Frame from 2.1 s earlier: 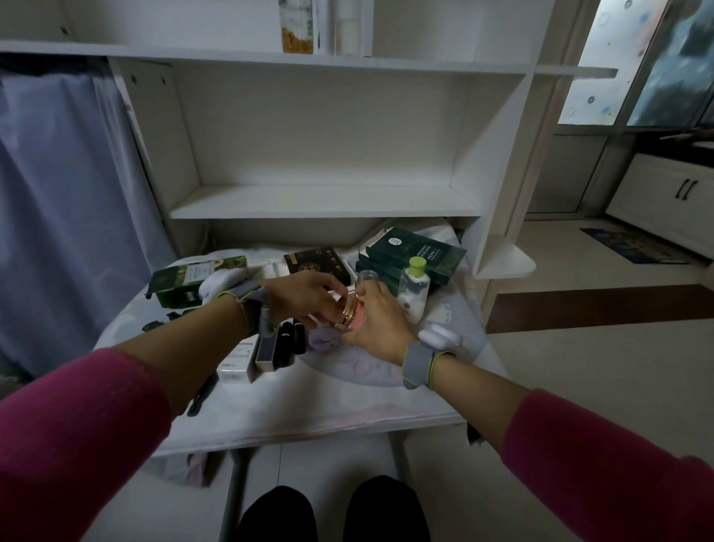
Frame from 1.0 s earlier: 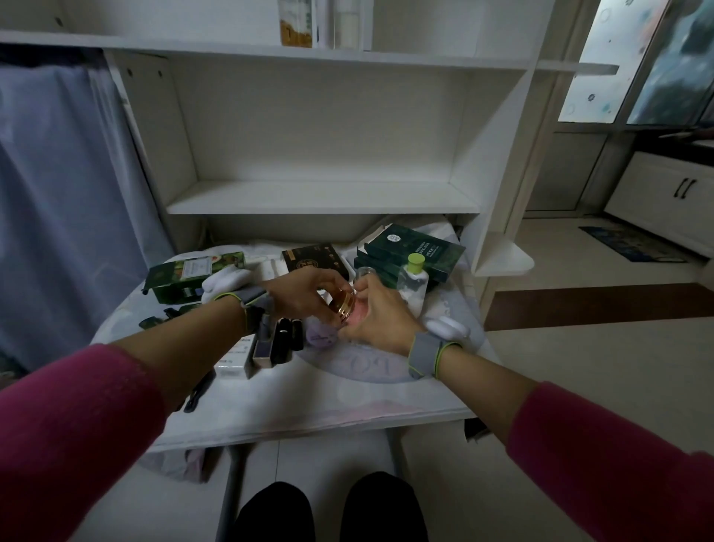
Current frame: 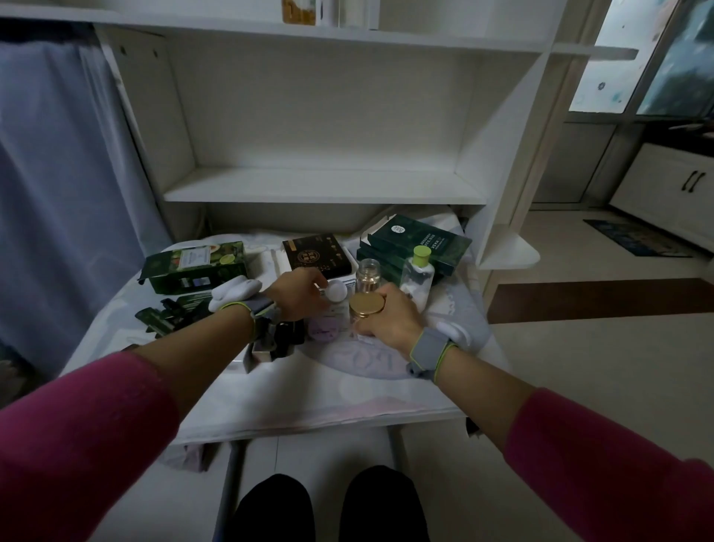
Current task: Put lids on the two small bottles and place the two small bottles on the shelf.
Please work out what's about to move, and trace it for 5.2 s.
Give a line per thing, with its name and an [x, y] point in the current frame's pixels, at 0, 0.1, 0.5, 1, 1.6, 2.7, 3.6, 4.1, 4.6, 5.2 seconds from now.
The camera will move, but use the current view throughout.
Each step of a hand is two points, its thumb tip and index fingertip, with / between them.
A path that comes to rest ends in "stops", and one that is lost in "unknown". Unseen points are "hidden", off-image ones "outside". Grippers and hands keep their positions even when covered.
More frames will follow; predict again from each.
small clear glass bottle: [368, 276] [368, 276] [368, 276] [368, 263] [363, 258] [338, 273] [340, 281] [341, 283] [339, 282] [334, 276]
silver bottle lid: [336, 292] [336, 292] [336, 292] [335, 288] [325, 271] [327, 259] [330, 271] [332, 276] [331, 274] [325, 249]
left hand: [329, 302]/[323, 283] [332, 299]/[327, 280] [338, 298]/[337, 267] [341, 304]/[336, 275] [332, 277]/[329, 254] [324, 272]/[327, 255] [334, 267]/[327, 264] [334, 268]/[325, 269] [329, 280]/[332, 251] [345, 266]/[345, 268]
right hand: [357, 326]/[368, 302] [355, 330]/[368, 305] [352, 287]/[385, 270] [352, 282]/[378, 272] [349, 277]/[370, 268] [340, 285]/[345, 257] [339, 294]/[342, 264] [336, 297]/[342, 268] [328, 298]/[342, 273] [332, 282]/[348, 247]

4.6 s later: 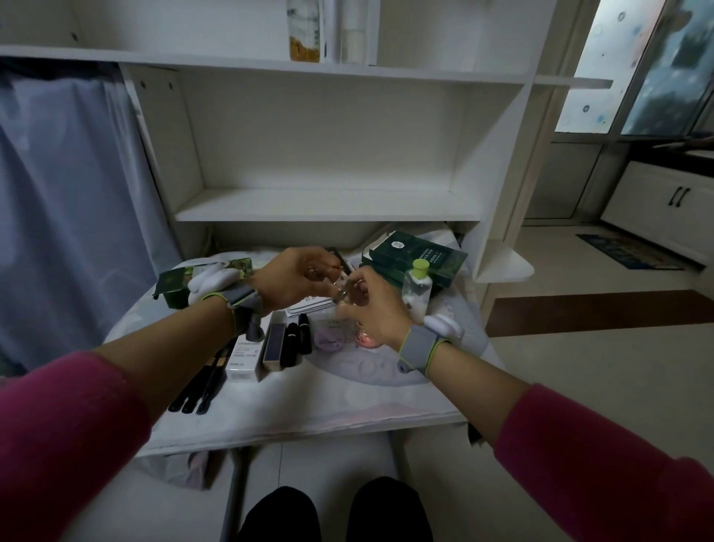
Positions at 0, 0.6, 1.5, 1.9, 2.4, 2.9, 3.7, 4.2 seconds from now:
small clear glass bottle: [349, 291] [345, 285] [351, 286] [345, 278] [312, 243] [279, 162] [248, 47] [251, 32]
silver bottle lid: [338, 286] [333, 263] [348, 261] [343, 254] [307, 213] [271, 127] [236, 10] outside
green-capped bottle: [416, 291] [416, 291] [414, 287] [403, 282] [369, 233] [343, 156] [294, 36] [281, 17]
left hand: [336, 292]/[338, 266] [351, 279]/[351, 281] [364, 284]/[356, 276] [358, 276]/[349, 271] [324, 239]/[320, 228] [289, 157]/[286, 143] [254, 36]/[246, 42] [259, 18]/[248, 23]
right hand: [335, 309]/[347, 286] [339, 294]/[353, 261] [398, 290]/[415, 287] [397, 279]/[405, 277] [361, 224]/[372, 226] [335, 141]/[348, 147] [280, 16]/[298, 28] outside/[289, 6]

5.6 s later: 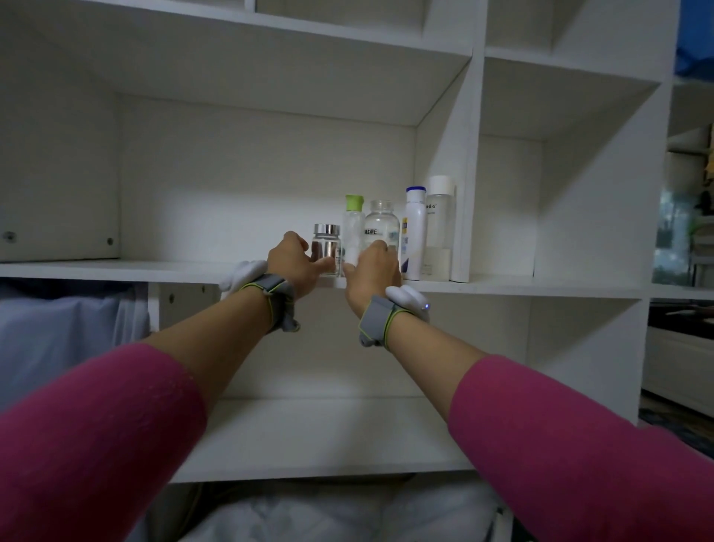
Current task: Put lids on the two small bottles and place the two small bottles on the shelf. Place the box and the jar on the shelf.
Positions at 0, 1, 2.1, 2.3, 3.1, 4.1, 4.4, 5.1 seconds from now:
left hand: [335, 257]/[307, 249] [337, 265]/[325, 260] outside outside outside outside outside outside
right hand: [357, 260]/[373, 250] [395, 271]/[398, 274] outside outside outside outside outside outside

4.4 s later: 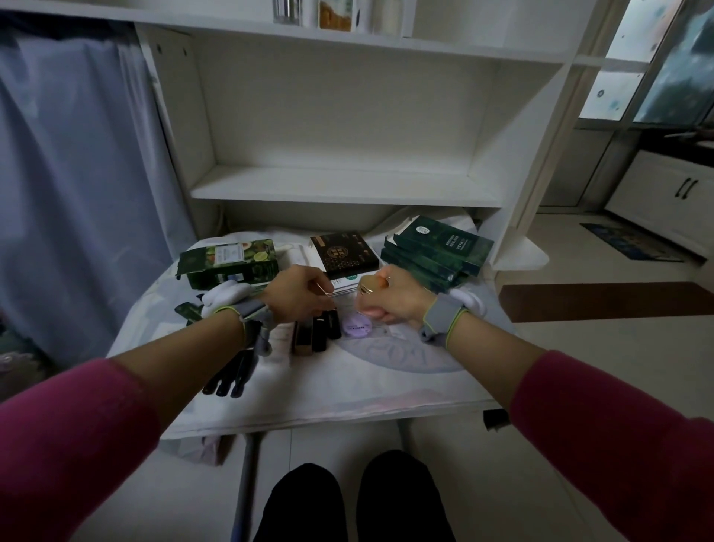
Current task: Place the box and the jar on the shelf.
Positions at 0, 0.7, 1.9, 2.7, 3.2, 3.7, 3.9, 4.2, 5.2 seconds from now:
pink glass jar: [374, 302] [344, 314] [354, 254] [330, 118] [303, 64] outside outside [248, 0] [252, 7]
gold jar lid: [374, 284] [341, 296] [353, 235] [330, 95] [304, 43] outside outside outside outside
tall white box: [279, 340] [271, 329] [288, 231] [263, 93] [245, 29] outside outside outside outside
left hand: [330, 303]/[329, 294] [300, 328]/[272, 299] [298, 234]/[278, 229] [275, 118]/[263, 113] [256, 58]/[248, 56] outside outside outside outside
right hand: [350, 306]/[370, 287] [334, 323]/[347, 303] [338, 260]/[352, 254] [309, 122]/[326, 122] [286, 71]/[305, 66] outside outside outside [266, 10]/outside

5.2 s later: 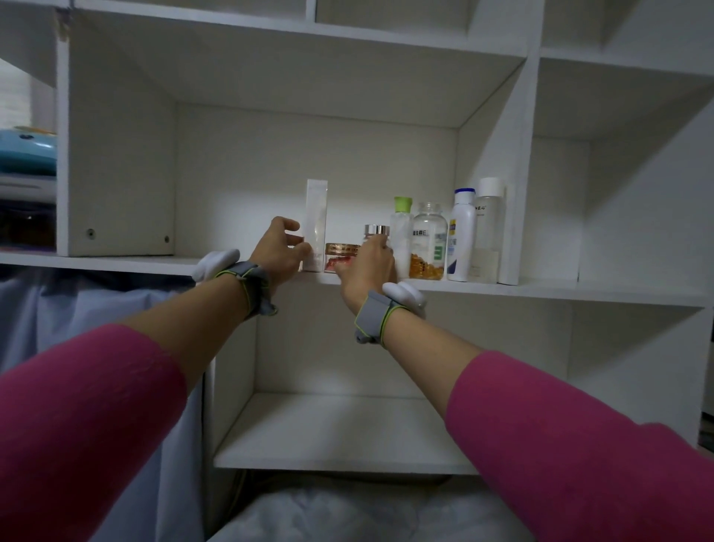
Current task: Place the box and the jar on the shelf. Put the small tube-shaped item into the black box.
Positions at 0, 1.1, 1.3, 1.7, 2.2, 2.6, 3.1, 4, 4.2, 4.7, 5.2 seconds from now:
left hand: [307, 242]/[296, 225] [302, 247]/[291, 231] [308, 247]/[296, 234] [345, 271]/[337, 261] [392, 388]/[375, 362] outside/[402, 507] outside outside outside outside outside
right hand: [352, 263]/[376, 243] [358, 258]/[384, 250] [379, 259]/[401, 254] [409, 279]/[432, 278] [455, 395]/[503, 411] outside outside outside outside outside outside

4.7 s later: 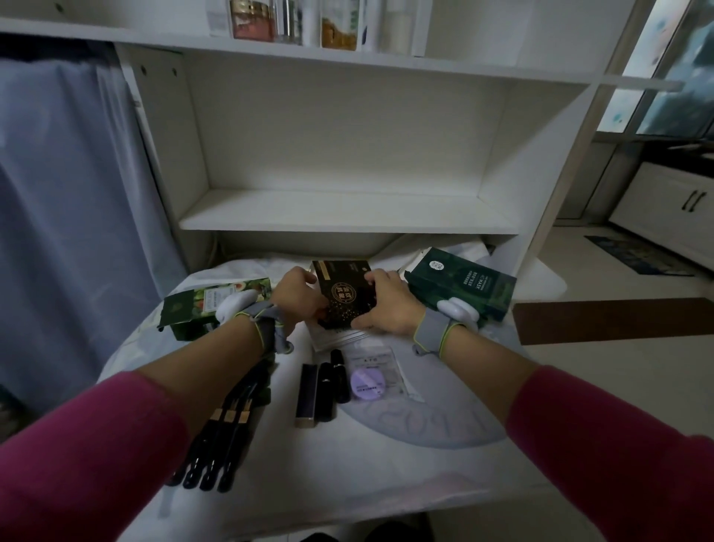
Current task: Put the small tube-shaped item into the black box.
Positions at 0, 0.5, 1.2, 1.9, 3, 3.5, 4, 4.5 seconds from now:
black box with gold pattern: [345, 293] [343, 313] [355, 339] [349, 347] [356, 346] [355, 347] [352, 348] [345, 341]
strip of black tubes: [219, 434] [219, 434] [219, 434] [215, 435] [277, 316] [273, 338] [296, 355] [303, 355]
left hand: [323, 303]/[313, 285] [310, 326]/[313, 296] [235, 414]/[207, 379] [232, 444]/[195, 392] [260, 309]/[251, 309] [250, 325]/[244, 326] [284, 333]/[275, 333] [295, 345]/[299, 328]
right hand: [349, 325]/[366, 276] [332, 376]/[334, 259] [355, 418]/[347, 299] [344, 434]/[337, 309] [348, 432]/[345, 305] [348, 431]/[347, 307] [347, 435]/[341, 309] [340, 425]/[338, 302]

